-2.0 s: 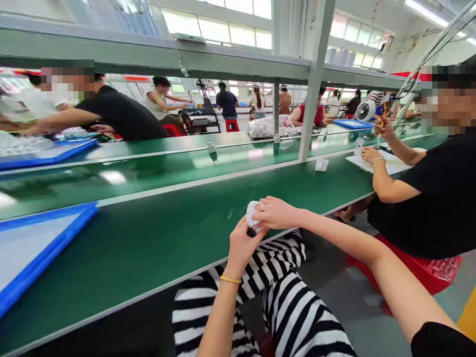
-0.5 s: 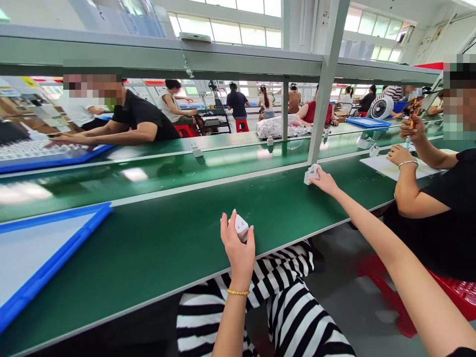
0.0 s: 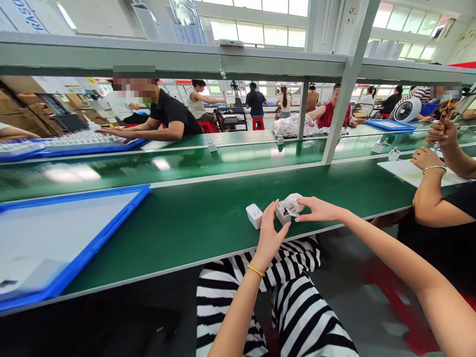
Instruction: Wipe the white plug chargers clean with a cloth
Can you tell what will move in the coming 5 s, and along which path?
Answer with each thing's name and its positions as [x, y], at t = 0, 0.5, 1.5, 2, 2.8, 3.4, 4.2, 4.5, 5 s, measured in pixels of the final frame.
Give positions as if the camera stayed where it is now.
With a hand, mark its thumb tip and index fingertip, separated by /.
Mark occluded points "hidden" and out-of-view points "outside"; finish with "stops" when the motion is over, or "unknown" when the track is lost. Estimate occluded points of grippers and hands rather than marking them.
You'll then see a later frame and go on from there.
white cloth: [293, 204] [295, 210] [282, 206] [282, 209] [282, 199] [257, 203] [361, 159] [348, 161] [295, 183]
white plug charger: [283, 213] [280, 219] [281, 220] [281, 224] [283, 213] [256, 218] [250, 215] stops
white plug charger: hidden hidden hidden [349, 166] [349, 166] [349, 166] [349, 166] [342, 165] [297, 191]
left hand: [288, 222]/[279, 200] [291, 222]/[277, 203] [292, 226]/[281, 208] [291, 225]/[287, 211] [281, 226]/[279, 214] [281, 226]/[284, 219] [278, 219]/[276, 205] [279, 218]/[279, 207] [283, 219]/[279, 203]
right hand: [296, 219]/[296, 213] [289, 216]/[299, 218] [287, 212]/[286, 216] [288, 214]/[288, 220] [287, 206]/[286, 208] [255, 212]/[261, 211] [352, 157]/[355, 160] [341, 157]/[341, 165] [295, 180]/[292, 190]

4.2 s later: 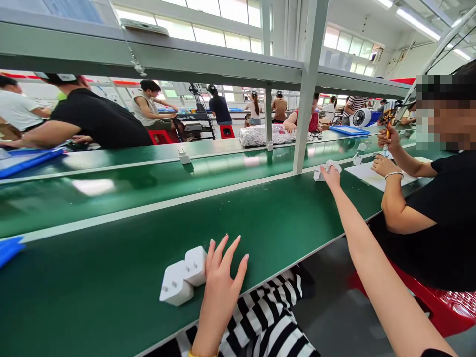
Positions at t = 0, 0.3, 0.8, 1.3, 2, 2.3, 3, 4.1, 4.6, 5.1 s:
white cloth: [332, 167] [320, 170] [263, 205] [267, 237] [241, 234] [241, 234] [240, 235] [245, 240] stops
white plug charger: [319, 176] [314, 177] [258, 228] [229, 270] [229, 271] [231, 269] [233, 266] [243, 266] [244, 265] [245, 263]
left hand: [244, 256]/[241, 238] [245, 256]/[244, 239] [249, 257]/[244, 235] [251, 257]/[245, 236] [255, 261]/[237, 235] [255, 261]/[238, 236] [255, 260]/[243, 241] [257, 263]/[250, 245] [257, 263]/[249, 239] [257, 264]/[253, 244]
right hand: [323, 165]/[327, 167] [312, 166]/[313, 173] [261, 203]/[261, 213] [261, 238]/[271, 251] [245, 248]/[247, 249] [250, 245]/[247, 248] [251, 245]/[249, 248] [253, 248]/[251, 252] stops

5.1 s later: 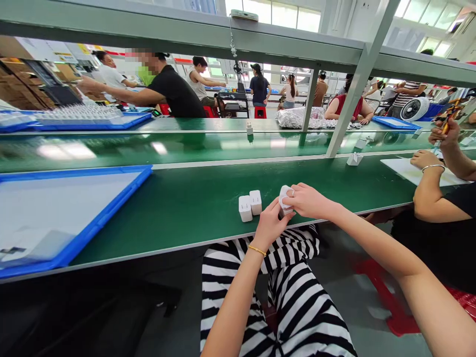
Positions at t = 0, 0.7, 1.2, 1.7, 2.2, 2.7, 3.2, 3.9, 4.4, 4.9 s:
white cloth: [286, 195] [285, 196] [286, 196] [276, 185] [260, 196] [260, 200] [262, 201] stops
white plug charger: [245, 208] [245, 208] [245, 208] [245, 207] [241, 207] [205, 221] outside outside outside hidden
white plug charger: [255, 202] [255, 202] [255, 202] [255, 202] [250, 210] [218, 221] outside outside outside hidden
white plug charger: [286, 208] [285, 209] [287, 209] [267, 202] [258, 212] [228, 223] outside outside outside hidden
left hand: [292, 212]/[291, 198] [291, 213]/[290, 199] [289, 216]/[286, 200] [247, 216]/[237, 200] [266, 221]/[229, 194] [227, 233]/[185, 209] [26, 257]/outside outside outside unknown
right hand: [292, 204]/[290, 206] [291, 205]/[290, 206] [290, 203]/[289, 206] [268, 193]/[270, 184] [256, 214]/[253, 197] [259, 207]/[255, 200] [262, 206]/[257, 201] [264, 204]/[260, 201] stops

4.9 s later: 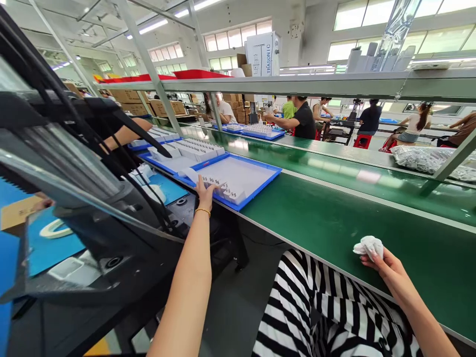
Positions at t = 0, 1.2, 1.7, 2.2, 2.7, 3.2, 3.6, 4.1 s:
white cloth: [369, 247] outside [468, 231] [435, 224] [385, 211] [426, 242] [405, 245] [393, 253]
white plug charger: hidden outside outside [452, 253] [388, 251] [386, 250] [386, 251] [376, 262]
white plug charger: hidden hidden hidden [454, 243] [393, 243] [403, 244] stops
white plug charger: hidden hidden hidden [419, 226] [360, 223] stops
right hand: [372, 253]/[362, 246] [474, 231]/outside unknown

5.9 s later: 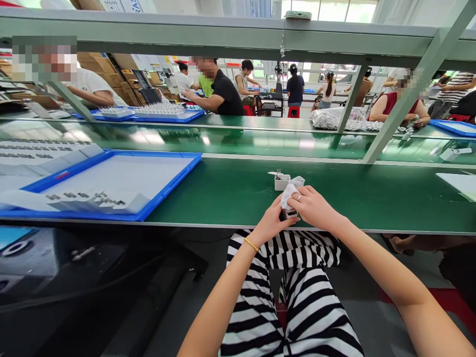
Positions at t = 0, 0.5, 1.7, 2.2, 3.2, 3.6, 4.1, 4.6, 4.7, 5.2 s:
white cloth: [290, 195] [291, 198] [313, 177] [303, 182] [301, 195] [291, 191] [288, 192] stops
white plug charger: [289, 212] [291, 213] [271, 195] stops
white plug charger: [298, 182] [298, 182] [294, 188] [291, 189] [288, 203] [288, 206] stops
left hand: [298, 219]/[296, 197] [298, 220]/[297, 203] [278, 201]/[274, 184] [285, 206]/[288, 203] [293, 211]/[288, 191] [296, 216]/[288, 191] [296, 216]/[291, 201] stops
right hand: [297, 205]/[292, 207] [299, 206]/[293, 209] [305, 182]/[310, 185] [294, 184]/[303, 188] [296, 202]/[300, 204] [293, 201]/[294, 200] [295, 202]/[290, 202] stops

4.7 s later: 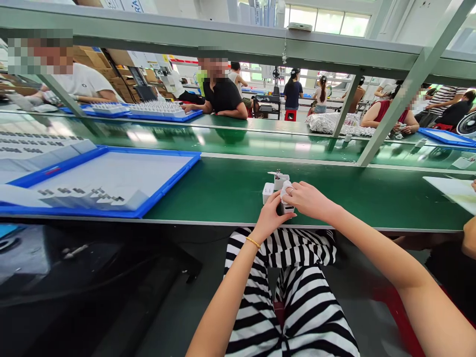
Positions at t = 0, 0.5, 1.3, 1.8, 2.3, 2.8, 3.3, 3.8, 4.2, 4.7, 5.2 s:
white cloth: [286, 190] [286, 191] [288, 194] [288, 196] [287, 196] [277, 192] [282, 160] [280, 168] [283, 174] [282, 200] [287, 193]
white plug charger: [269, 192] [269, 192] [269, 192] [269, 192] [269, 192] [267, 191] [250, 190] stops
white plug charger: [288, 206] [288, 207] [288, 209] [289, 210] [288, 210] [277, 203] [260, 193] stops
white plug charger: [281, 181] [281, 181] [281, 181] [281, 181] [281, 181] [281, 181] [281, 181] [281, 183] [282, 192] [290, 219] [285, 208]
left hand: [295, 214]/[290, 196] [295, 213]/[292, 198] [295, 216]/[293, 199] [297, 216]/[295, 204] [297, 216]/[294, 203] [285, 205]/[269, 180] [266, 195]/[254, 176] [278, 203]/[283, 193] [282, 204]/[275, 184] [289, 227]/[290, 214] [297, 220]/[288, 201]
right hand: [293, 201]/[287, 201] [292, 203]/[288, 203] [295, 203]/[291, 205] [295, 207]/[291, 207] [296, 207]/[290, 207] [275, 195]/[280, 200] [280, 167]/[279, 168] [278, 173]/[280, 171] [283, 182]/[283, 182] [287, 207]/[287, 211] [286, 202]/[289, 201]

